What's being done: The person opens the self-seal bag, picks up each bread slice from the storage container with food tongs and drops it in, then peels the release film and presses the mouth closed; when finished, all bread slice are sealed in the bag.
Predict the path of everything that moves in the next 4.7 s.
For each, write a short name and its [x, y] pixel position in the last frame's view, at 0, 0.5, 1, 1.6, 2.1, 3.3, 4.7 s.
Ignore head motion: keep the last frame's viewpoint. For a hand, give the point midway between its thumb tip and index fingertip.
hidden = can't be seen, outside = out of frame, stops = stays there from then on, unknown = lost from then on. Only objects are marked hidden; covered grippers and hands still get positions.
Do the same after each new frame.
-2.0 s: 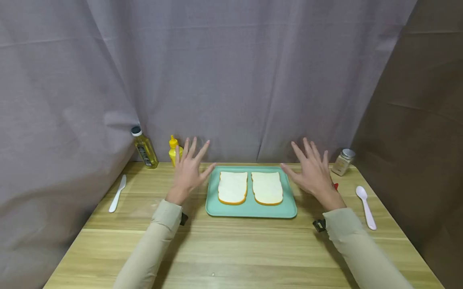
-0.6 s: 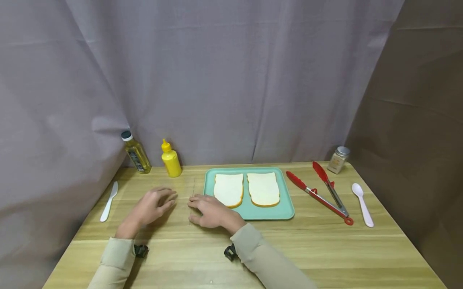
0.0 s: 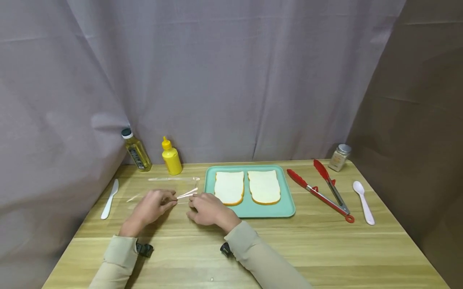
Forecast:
red-tipped metal food tongs: [324, 191] [324, 191] [324, 191] [324, 191] [324, 191] [321, 188] [314, 183]
left hand: [185, 202] [180, 189] [176, 186] stops
right hand: [197, 208] [197, 203] [196, 200] [197, 201] [200, 193] [321, 172] [322, 179]

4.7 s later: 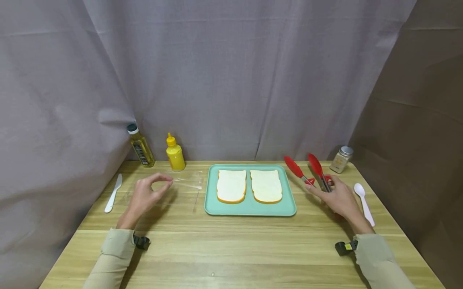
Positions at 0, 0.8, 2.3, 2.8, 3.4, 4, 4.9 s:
red-tipped metal food tongs: [316, 182] [296, 199] [287, 199] [291, 195] [294, 192] [267, 192] [241, 195]
white bread slice: [266, 186] [266, 186] [268, 182] [268, 180] [267, 175] [236, 180] [208, 189]
right hand: [323, 180] [303, 200] [296, 203] [298, 199] [302, 195] [276, 196] [250, 196]

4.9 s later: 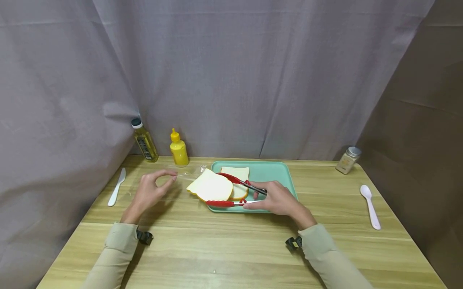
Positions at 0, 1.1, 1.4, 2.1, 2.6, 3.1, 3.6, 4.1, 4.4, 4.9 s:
red-tipped metal food tongs: [244, 193] [231, 190] [229, 188] [219, 188] [211, 191] [204, 190] [200, 187] stops
white bread slice: [211, 186] [198, 184] [196, 183] [189, 184] [182, 187] [178, 185] [177, 181] [178, 181] [176, 185] [176, 185]
right hand: [253, 194] [239, 190] [237, 188] [228, 188] [220, 191] [213, 190] [208, 187] stops

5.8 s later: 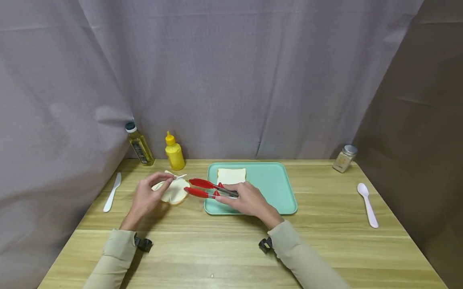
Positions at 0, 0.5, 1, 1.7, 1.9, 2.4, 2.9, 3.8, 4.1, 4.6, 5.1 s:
red-tipped metal food tongs: [218, 192] [245, 192] [260, 196] [263, 195] [262, 196] [278, 193] [257, 194] [260, 194] [268, 192] [270, 191] [264, 191]
right hand: [226, 192] [253, 193] [269, 195] [272, 200] [271, 198] [285, 193] [267, 198] [270, 200] [277, 196] [279, 194] [274, 192]

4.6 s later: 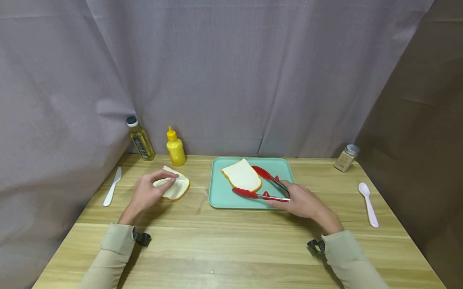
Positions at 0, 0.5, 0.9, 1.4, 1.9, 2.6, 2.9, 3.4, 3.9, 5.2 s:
red-tipped metal food tongs: [271, 189] [265, 189] [266, 187] [264, 192] [255, 197] [243, 199] [235, 197] [226, 194] [217, 194] [194, 187]
white bread slice: [242, 176] [242, 175] [240, 175] [233, 182] [222, 188] [210, 192] [203, 191] [195, 188] [188, 188] [175, 182]
right hand: [280, 192] [275, 190] [276, 189] [272, 193] [265, 198] [253, 200] [246, 198] [237, 195] [227, 194] [204, 188]

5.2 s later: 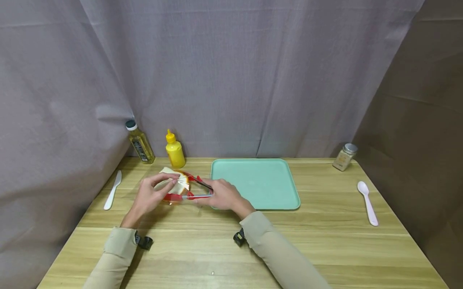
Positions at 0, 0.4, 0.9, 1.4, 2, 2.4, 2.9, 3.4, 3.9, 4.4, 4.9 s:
red-tipped metal food tongs: [194, 189] [192, 188] [192, 189] [192, 189] [194, 191] [200, 193] [217, 191] [259, 186] [306, 174] [325, 180] [332, 188]
right hand: [204, 189] [202, 190] [204, 197] [202, 191] [204, 192] [210, 195] [227, 193] [268, 188] [314, 176] [331, 185] [339, 199]

